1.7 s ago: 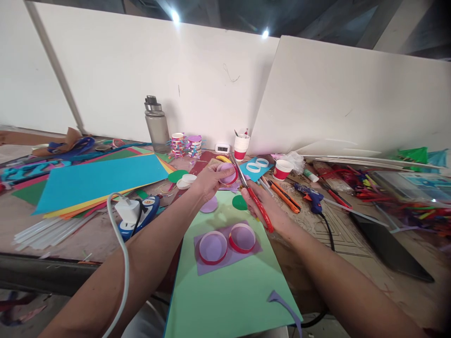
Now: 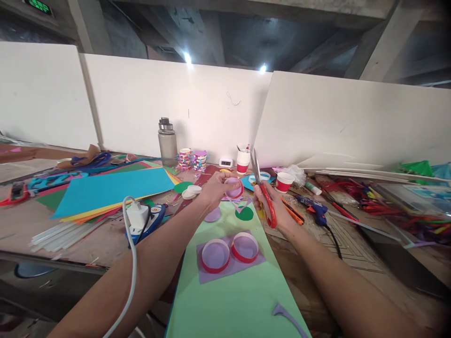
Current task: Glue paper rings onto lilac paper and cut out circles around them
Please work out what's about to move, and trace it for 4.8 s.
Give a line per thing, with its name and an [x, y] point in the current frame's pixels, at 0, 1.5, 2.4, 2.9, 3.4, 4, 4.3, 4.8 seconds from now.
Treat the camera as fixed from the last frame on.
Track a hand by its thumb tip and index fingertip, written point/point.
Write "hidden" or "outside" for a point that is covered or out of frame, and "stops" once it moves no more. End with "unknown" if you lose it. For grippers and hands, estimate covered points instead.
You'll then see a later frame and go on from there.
red paper ring with lilac base: [234, 188] [234, 170] [236, 173] [228, 169] [239, 176] [247, 182] [242, 182] [238, 180]
red-handled scissors: [263, 190] hidden [263, 197] [256, 210] [254, 214] stops
left hand: [244, 184]/[237, 180] [238, 180]/[234, 164] [238, 185]/[238, 166] [231, 173]/[228, 166] [241, 178]/[242, 167] [249, 180]/[253, 177] [242, 175]/[241, 175] [241, 173]/[238, 173]

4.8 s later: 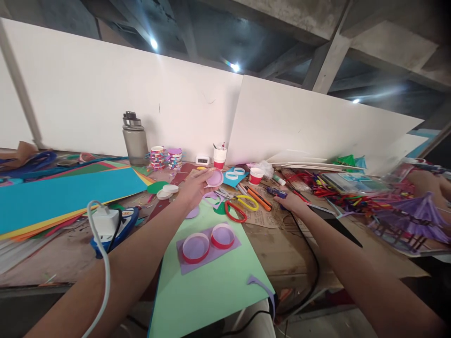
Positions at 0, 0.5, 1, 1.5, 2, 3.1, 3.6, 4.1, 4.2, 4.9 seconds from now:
blue hot glue gun: [284, 193] [286, 190] [267, 167] [236, 179] [234, 181] [235, 182] [237, 182] [235, 184] stops
left hand: [217, 171]/[214, 171] [214, 171]/[211, 172] [206, 170]/[205, 170] [202, 169]/[203, 170] [209, 169]/[211, 172] [214, 170]/[215, 172] stops

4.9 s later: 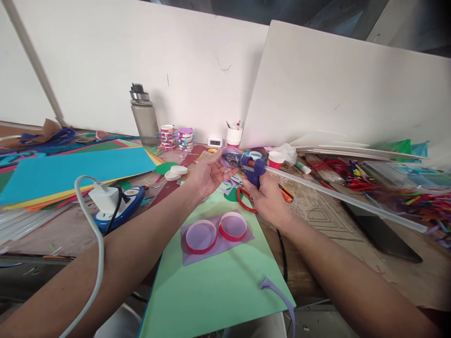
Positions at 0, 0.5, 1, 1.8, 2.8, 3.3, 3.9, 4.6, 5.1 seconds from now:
red paper ring with lilac base: [230, 158] [230, 159] [229, 157] [224, 152] [221, 147] [222, 147] [220, 147] [218, 155] [224, 157]
blue hot glue gun: [249, 166] [250, 165] [258, 163] [255, 166] [254, 168] [253, 168] [253, 167] [267, 159] [288, 174]
left hand: [222, 149]/[227, 150] [223, 149]/[228, 150] [226, 149]/[226, 149] [228, 149]/[225, 141] [227, 151]/[217, 136] [225, 149]/[214, 136] [222, 149]/[210, 132] [213, 147]/[202, 141] [220, 149]/[210, 141]
right hand: [244, 180]/[244, 179] [245, 178]/[245, 176] [251, 176]/[250, 174] [248, 177]/[245, 175] [246, 179]/[242, 177] [246, 180]/[242, 177] [245, 180]/[240, 177] [257, 171]/[252, 170] unknown

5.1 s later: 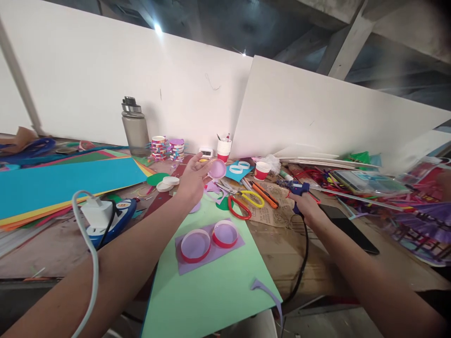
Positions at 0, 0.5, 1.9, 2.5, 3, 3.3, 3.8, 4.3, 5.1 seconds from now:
red paper ring with lilac base: [216, 169] [224, 174] [229, 174] stops
blue hot glue gun: [273, 184] [286, 193] [287, 199] stops
left hand: [213, 162]/[203, 154] [224, 169]/[214, 149] [227, 171]/[224, 158] [230, 174]/[234, 165] [229, 172]/[233, 163] [230, 175]/[227, 156] [230, 176]/[226, 156] stops

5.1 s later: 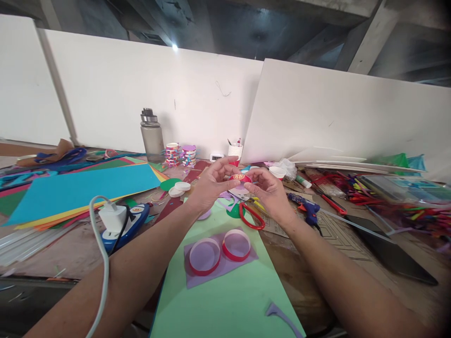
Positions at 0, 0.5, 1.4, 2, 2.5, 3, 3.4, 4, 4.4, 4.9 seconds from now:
left hand: [242, 184]/[238, 160] [242, 184]/[238, 161] [242, 182]/[237, 162] [226, 163]/[226, 177] [232, 168]/[230, 169] [229, 171]/[230, 171] [241, 177]/[241, 174] [241, 180]/[235, 168] [242, 180]/[234, 167] [240, 178]/[232, 161]

